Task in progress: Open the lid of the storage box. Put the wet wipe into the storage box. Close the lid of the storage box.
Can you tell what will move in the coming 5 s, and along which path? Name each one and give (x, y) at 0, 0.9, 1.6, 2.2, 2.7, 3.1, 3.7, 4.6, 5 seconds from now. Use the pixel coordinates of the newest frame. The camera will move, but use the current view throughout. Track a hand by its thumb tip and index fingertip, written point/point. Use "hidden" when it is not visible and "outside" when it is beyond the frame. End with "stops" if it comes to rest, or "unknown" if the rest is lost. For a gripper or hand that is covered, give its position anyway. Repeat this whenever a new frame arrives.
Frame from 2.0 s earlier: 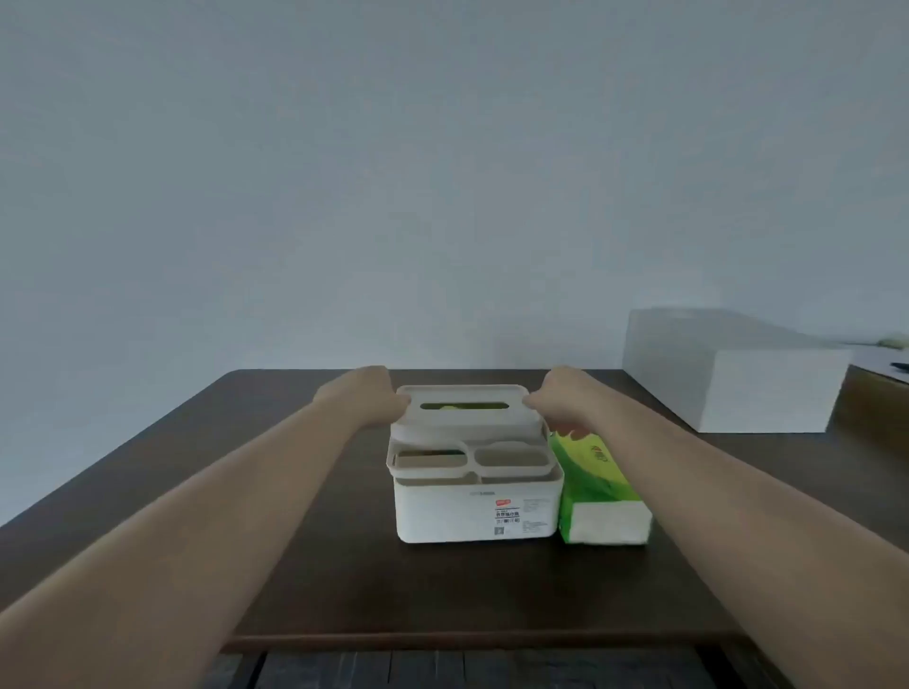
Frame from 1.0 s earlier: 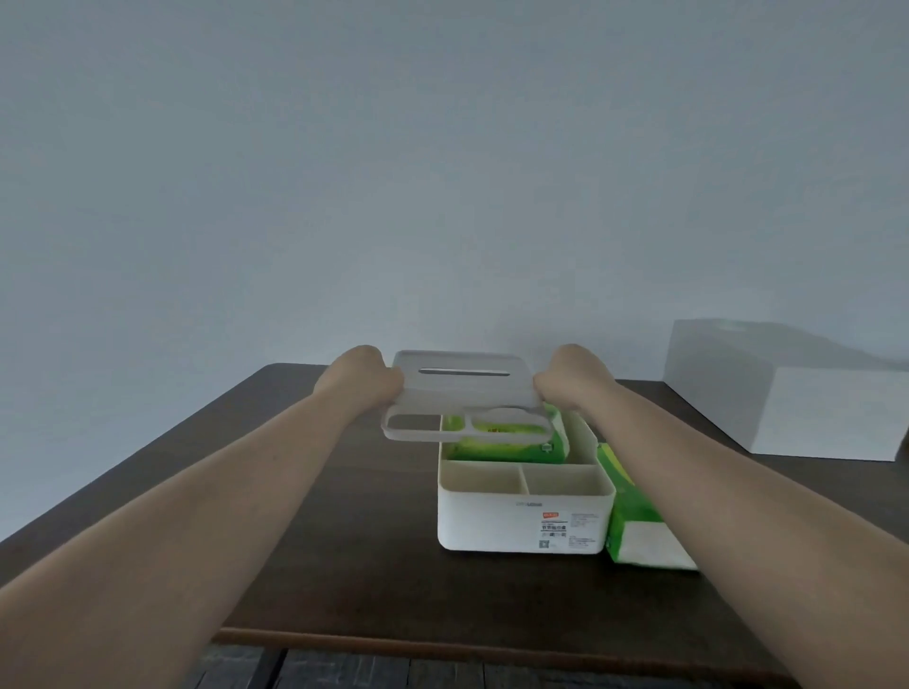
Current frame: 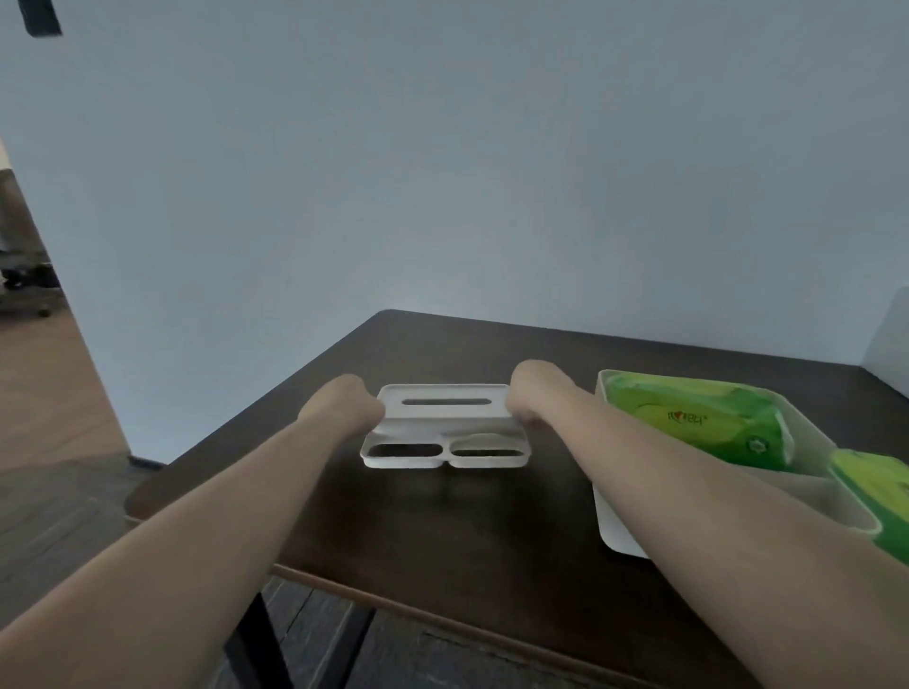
white slotted box lid: (446, 425) (474, 429) (474, 429) (474, 429) (474, 429) (474, 429) (474, 429) (446, 432) (457, 429)
flattened green wipe pack: (696, 419) (696, 419) (724, 416) (662, 318) (647, 366) (614, 360) stops
full green wipe pack: (878, 493) hidden outside (903, 538) (822, 342) (737, 417) (731, 423) stops
left hand: (358, 411)/(356, 413) (491, 368)/(486, 377) (645, 382)/(650, 385) (600, 306)/(601, 299) (593, 382)/(595, 383) (571, 372)/(568, 383) (497, 362)/(495, 368) (386, 383)/(366, 392) (405, 375)/(394, 393)
right hand: (533, 410)/(538, 425) (647, 357)/(653, 374) (843, 488)/(856, 454) (815, 482)/(838, 431) (782, 338)/(771, 247) (706, 436)/(626, 364) (654, 405)/(627, 365) (489, 413)/(505, 406) (496, 404)/(506, 403)

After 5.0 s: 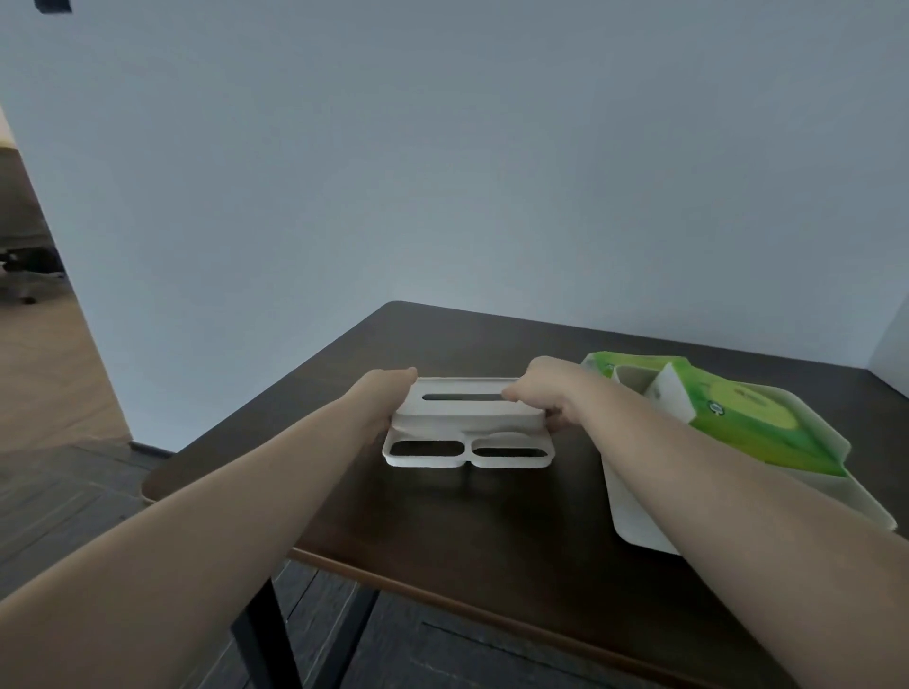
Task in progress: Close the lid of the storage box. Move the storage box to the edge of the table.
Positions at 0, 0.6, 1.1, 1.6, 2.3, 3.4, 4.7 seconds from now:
white slotted box lid: (470, 422) (662, 366) (746, 430) (733, 433) (723, 432) (725, 433) (884, 377)
white storage box: (739, 480) (739, 480) (739, 480) (739, 480) (739, 480) (734, 509) (896, 428)
full green wipe pack: (750, 419) (750, 419) (750, 419) (750, 419) (750, 419) (750, 419) outside
left hand: (419, 367)/(406, 385) (574, 323)/(574, 343) (646, 360)/(648, 379) (621, 408)/(647, 398) (623, 388)/(660, 376) (652, 383)/(624, 384) (783, 388)/(793, 412)
right hand: (510, 397)/(518, 397) (726, 334)/(728, 334) (810, 409)/(836, 434) (799, 405)/(807, 427) (828, 424)/(813, 436) (834, 423)/(813, 440) outside

